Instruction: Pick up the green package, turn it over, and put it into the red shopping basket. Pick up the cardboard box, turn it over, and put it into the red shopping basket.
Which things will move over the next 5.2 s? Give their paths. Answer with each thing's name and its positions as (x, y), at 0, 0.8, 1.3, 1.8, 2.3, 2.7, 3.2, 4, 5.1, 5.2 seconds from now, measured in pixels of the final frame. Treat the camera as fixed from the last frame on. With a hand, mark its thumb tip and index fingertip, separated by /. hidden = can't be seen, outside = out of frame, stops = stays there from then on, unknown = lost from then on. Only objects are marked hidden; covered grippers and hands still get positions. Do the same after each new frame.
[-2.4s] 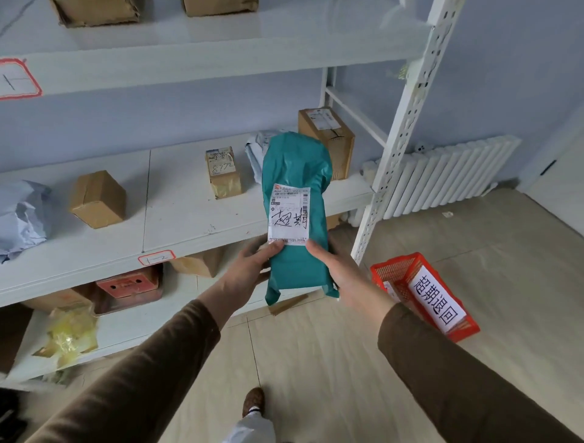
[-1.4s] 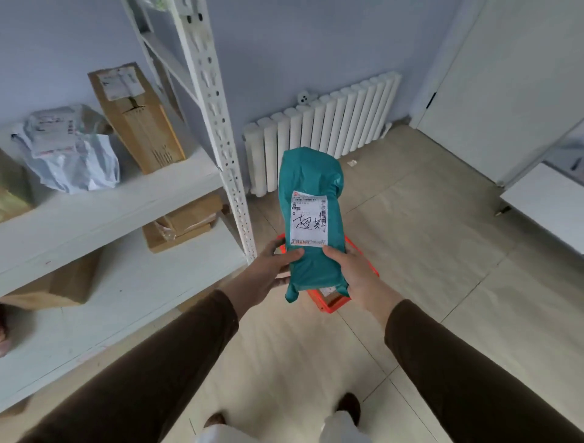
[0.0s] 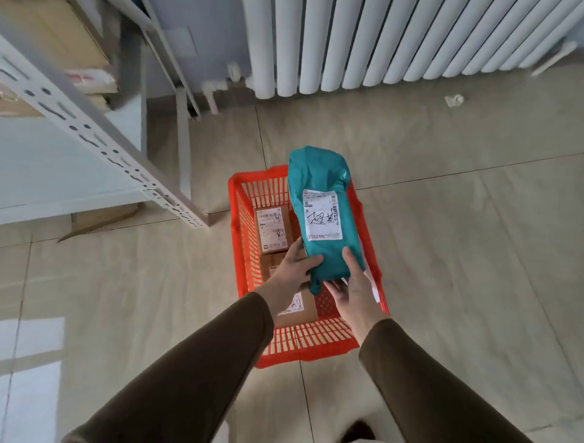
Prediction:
long green package with handwritten label: (324, 215) (312, 219) (311, 220) (312, 227) stops
left hand: (323, 260)/(310, 238) (312, 239)/(298, 217) (308, 238)/(298, 215) (295, 238)/(285, 219) unknown
right hand: (342, 251)/(342, 251) (323, 229)/(320, 235) (322, 240)/(321, 242) (322, 242)/(321, 241) unknown

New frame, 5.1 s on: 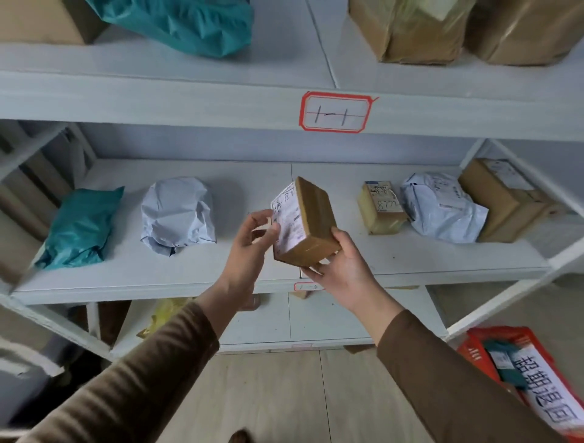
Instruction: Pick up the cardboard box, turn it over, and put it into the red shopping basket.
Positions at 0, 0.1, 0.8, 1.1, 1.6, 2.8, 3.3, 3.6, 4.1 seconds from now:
small cardboard box: (304, 222) (315, 227) (348, 270) (349, 283) (392, 252) outside outside outside outside
left hand: (282, 225)/(278, 217) (299, 234)/(281, 220) (363, 305)/(318, 239) (320, 312)/(333, 240) (381, 277)/(340, 232) outside/(576, 352) outside outside outside
right hand: (328, 228)/(314, 232) (348, 237)/(320, 238) (365, 293)/(361, 266) (355, 322)/(402, 234) (401, 283)/(399, 260) outside outside outside outside

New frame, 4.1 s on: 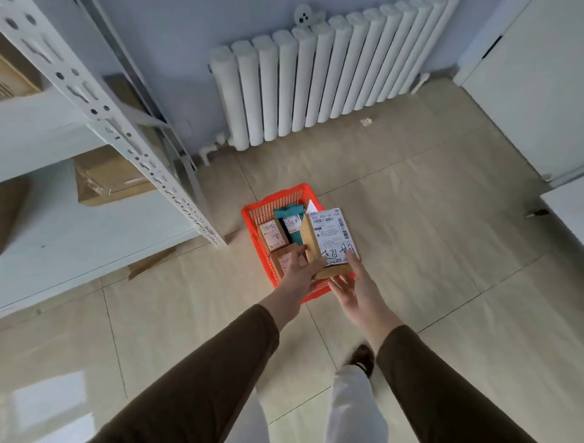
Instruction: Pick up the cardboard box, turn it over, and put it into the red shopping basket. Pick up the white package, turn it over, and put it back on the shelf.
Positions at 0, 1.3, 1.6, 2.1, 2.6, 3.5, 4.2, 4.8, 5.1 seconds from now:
small cardboard box: (328, 242) (323, 252) (320, 252) (322, 257) (322, 257) hidden hidden hidden hidden
left hand: (327, 259)/(311, 246) (316, 263)/(302, 245) (312, 264)/(302, 245) (314, 261)/(302, 248) (295, 244)/(279, 236) unknown
right hand: (344, 252)/(339, 253) (320, 256)/(316, 260) (318, 260)/(318, 260) (321, 255)/(320, 259) (307, 229)/(304, 228) unknown

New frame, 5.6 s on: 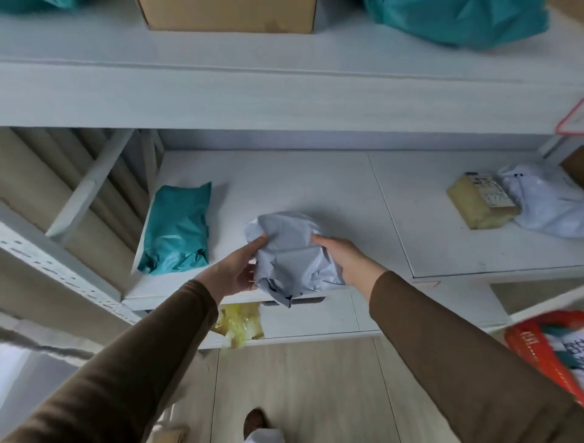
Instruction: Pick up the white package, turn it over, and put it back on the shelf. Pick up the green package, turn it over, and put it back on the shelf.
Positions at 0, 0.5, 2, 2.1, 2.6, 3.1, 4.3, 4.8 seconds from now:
white plastic package: (291, 255) (309, 290) (320, 268) (312, 259) (284, 208) (291, 207) stops
small green package with printed label: (176, 228) (176, 228) (176, 228) (176, 228) (176, 228) (176, 228) (242, 251) (287, 276)
left hand: (269, 237)/(272, 257) (276, 272)/(306, 289) (272, 287)/(264, 267) (282, 270)/(289, 278) (277, 220)/(270, 216) (211, 210)/(197, 195) (226, 270)/(238, 258) (249, 305)/(263, 294)
right hand: (304, 237)/(312, 248) (326, 273)/(341, 288) (349, 273)/(358, 266) (335, 261)/(349, 262) (303, 224)/(304, 222) (254, 200)/(256, 182) (266, 268)/(265, 232) (392, 261)/(341, 261)

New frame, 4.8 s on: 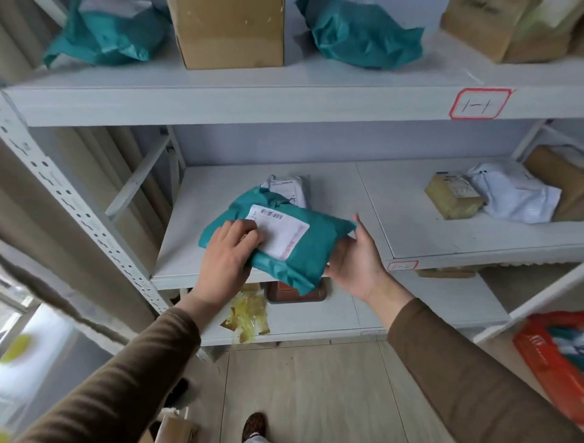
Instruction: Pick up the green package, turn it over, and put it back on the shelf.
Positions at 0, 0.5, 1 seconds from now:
small green package with printed label: (278, 237) (252, 226) (202, 207)
left hand: (249, 248)/(257, 236) (209, 238)/(195, 229) (196, 234)/(190, 227)
right hand: (351, 216)/(316, 221) (283, 246)/(280, 238) (226, 230)/(226, 224)

